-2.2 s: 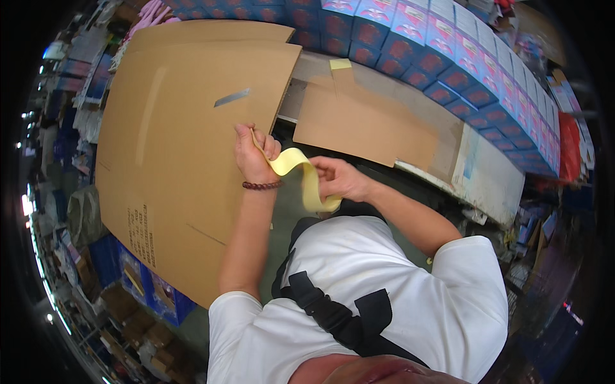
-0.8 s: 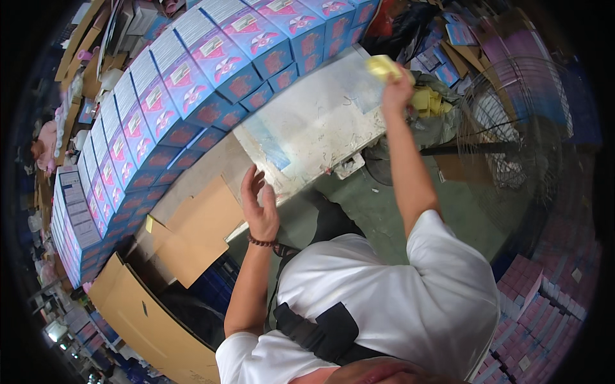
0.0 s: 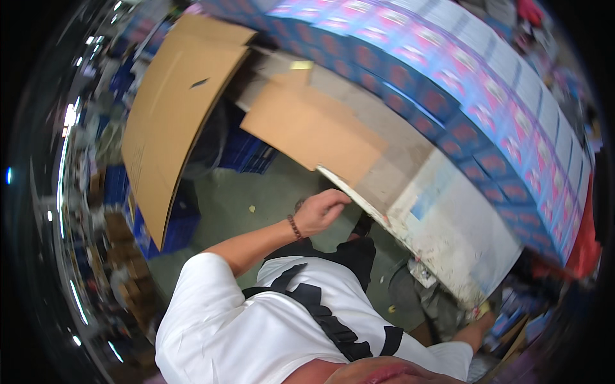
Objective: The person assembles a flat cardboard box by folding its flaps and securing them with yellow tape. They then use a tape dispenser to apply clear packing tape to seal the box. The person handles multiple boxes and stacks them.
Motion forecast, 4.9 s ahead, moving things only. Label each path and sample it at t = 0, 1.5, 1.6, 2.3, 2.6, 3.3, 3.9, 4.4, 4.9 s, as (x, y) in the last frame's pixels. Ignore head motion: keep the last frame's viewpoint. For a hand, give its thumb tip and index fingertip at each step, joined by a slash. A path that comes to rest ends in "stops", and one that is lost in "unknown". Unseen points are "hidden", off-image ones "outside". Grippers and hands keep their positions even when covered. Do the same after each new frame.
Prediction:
small metal blade: (200, 83) (214, 76) (215, 76) (222, 71) (221, 79) (329, 96) (304, 104) (279, 112) (279, 112)
flat cardboard box marked TGP-011: (173, 110) (161, 149) (161, 150) (158, 151) (162, 150) (187, 141) (133, 170) (94, 174) (86, 84)
left hand: (339, 207)/(346, 201) (163, 235)/(164, 241) (163, 235)/(164, 241) (163, 231)/(169, 233) (164, 231)/(167, 231) (164, 233)/(168, 232) (133, 231)/(137, 226) (67, 232)/(72, 222) (150, 199)/(156, 202)
right hand: (499, 301)/(500, 303) (218, 73)/(225, 66) (219, 73)/(226, 66) (225, 72)/(233, 63) (218, 76)/(226, 75) (329, 78)/(335, 81) (185, 153)/(159, 137) (109, 143)/(99, 146) (54, 92)/(57, 76)

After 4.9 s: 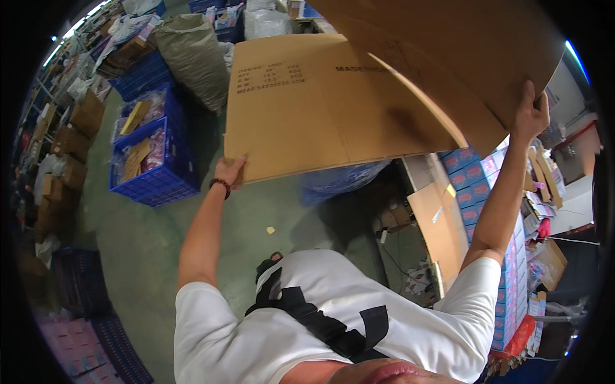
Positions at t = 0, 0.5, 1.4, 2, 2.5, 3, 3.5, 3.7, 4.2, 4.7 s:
flat cardboard box marked TGP-011: (461, 53) (469, 67) (473, 69) (411, 57) (282, 103) (313, 97) (325, 102) (304, 83) stops
left hand: (244, 157)/(230, 161) (249, 168)/(238, 167) (248, 168)/(237, 169) (254, 167)/(240, 165) (257, 166)/(247, 159) (242, 171)/(245, 167) (232, 191)/(234, 183) (190, 193)/(192, 192) (150, 204)/(153, 204) (127, 214)/(130, 216)
right hand: (527, 80)/(530, 78) (553, 82)/(553, 84) (556, 95)/(556, 95) (509, 85)/(516, 80) (362, 165)/(336, 150) (386, 170)/(376, 155) (403, 166)/(402, 161) (354, 110)/(354, 105) (148, 154)/(152, 156) (157, 158)/(160, 160)

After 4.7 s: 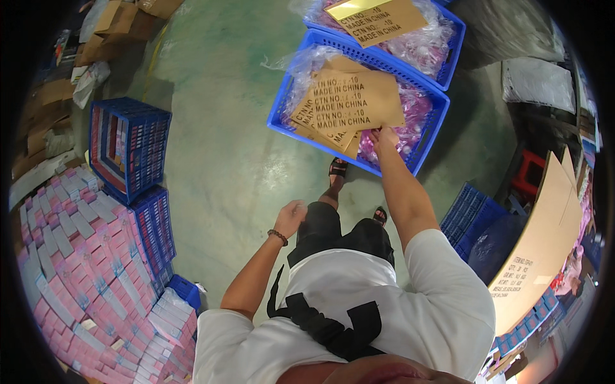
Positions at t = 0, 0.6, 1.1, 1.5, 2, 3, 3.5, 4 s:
flat cardboard box marked TGP-011: (540, 250) (540, 250) (540, 250) (540, 250) (540, 250) (540, 250) (540, 250) (508, 267)
brown label sheet with yellow backing: (356, 101) (416, 180) (434, 242) (433, 335) (436, 366) (456, 357) (443, 371) (415, 366)
left hand: (305, 209)/(304, 202) (382, 146)/(366, 123) (444, 213)/(443, 203) (439, 331)/(444, 325) (445, 359)/(446, 355) (472, 346)/(469, 342) (452, 368)/(451, 363) (422, 368)/(422, 365)
right hand: (381, 120)/(381, 122) (453, 182)/(455, 176) (443, 261)/(443, 253) (450, 338)/(461, 335) (449, 360)/(458, 353) (466, 355)/(469, 346) (452, 365)/(460, 366) (438, 329)/(446, 328)

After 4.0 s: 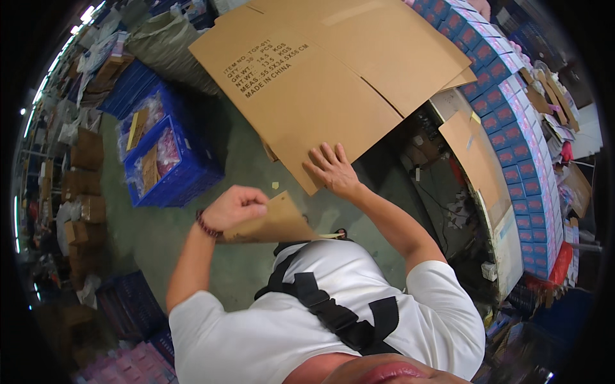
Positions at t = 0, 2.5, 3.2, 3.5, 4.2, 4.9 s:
flat cardboard box marked TGP-011: (336, 67) (476, 10) (321, 75) (316, 69) (328, 59) (328, 59)
brown label sheet with yellow backing: (269, 223) (243, 217) (189, 240) (210, 224) (304, 147) (369, 137)
left hand: (265, 210)/(269, 209) (237, 209)/(241, 208) (169, 230)/(172, 227) (198, 189)/(205, 186) (313, 122)/(316, 121) (364, 90)/(358, 91)

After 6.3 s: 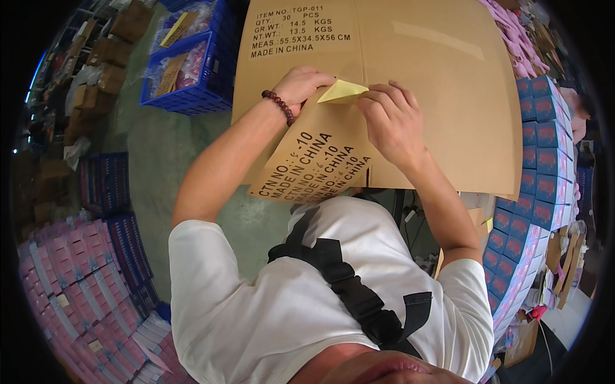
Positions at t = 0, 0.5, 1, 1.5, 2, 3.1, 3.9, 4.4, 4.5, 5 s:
brown label sheet with yellow backing: (322, 149) (332, 131) (323, 47) (265, 46) (264, 68) (320, 103) (298, 85) (277, 88) (262, 95) (229, 137)
brown printed label strip: hidden (380, 107) (459, 84) (483, 57) (457, 33) (490, 63) (445, 74) (360, 52) (322, 57) (283, 97)
left hand: (333, 78)/(333, 84) (301, 71)/(304, 72) (277, 61)/(279, 57) (192, 28)/(195, 24) (291, 72)/(294, 62) (367, 81)/(360, 89) (364, 57)/(365, 62) (262, 54)/(264, 58) (226, 65)/(228, 68) (206, 110)/(206, 115)
right hand: (371, 110)/(364, 100) (415, 126)/(417, 116) (513, 128)/(521, 128) (555, 82)/(562, 78) (535, 43)/(542, 45) (540, 78)/(544, 75) (523, 85)/(528, 81) (443, 66)/(447, 66) (413, 66)/(416, 66) (355, 85)/(357, 85)

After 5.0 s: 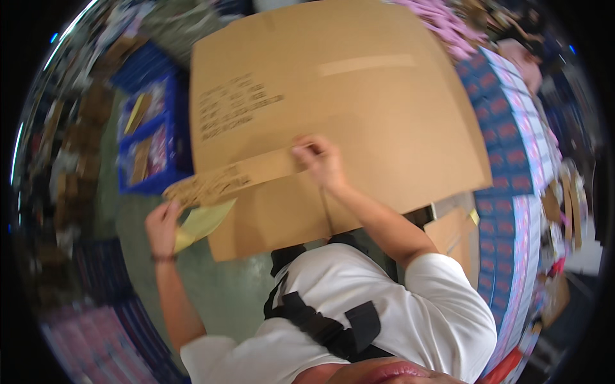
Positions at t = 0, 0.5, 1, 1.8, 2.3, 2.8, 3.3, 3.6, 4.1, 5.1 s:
brown label sheet with yellow backing: (202, 223) (199, 183) (186, 175) (187, 176) (188, 178) (188, 177) (200, 171) (202, 168) (204, 171) (180, 215)
brown printed label strip: (235, 178) (251, 140) (250, 128) stops
left hand: (175, 204)/(177, 206) (211, 156)/(210, 167) (213, 142)/(210, 151) (212, 142)/(210, 150) (215, 144)/(213, 150) (214, 143)/(212, 150) (212, 143)/(209, 153) (212, 143)/(209, 153) (213, 142)/(207, 151) (216, 184)/(213, 184)
right hand: (294, 148)/(296, 146) (301, 113)/(305, 112) (295, 103)/(301, 102) (290, 103)/(298, 102) (290, 102)/(296, 102) (289, 102)/(296, 101) (288, 103)/(294, 102) (288, 103)/(293, 102) (288, 104)/(293, 101) (211, 153)/(216, 129)

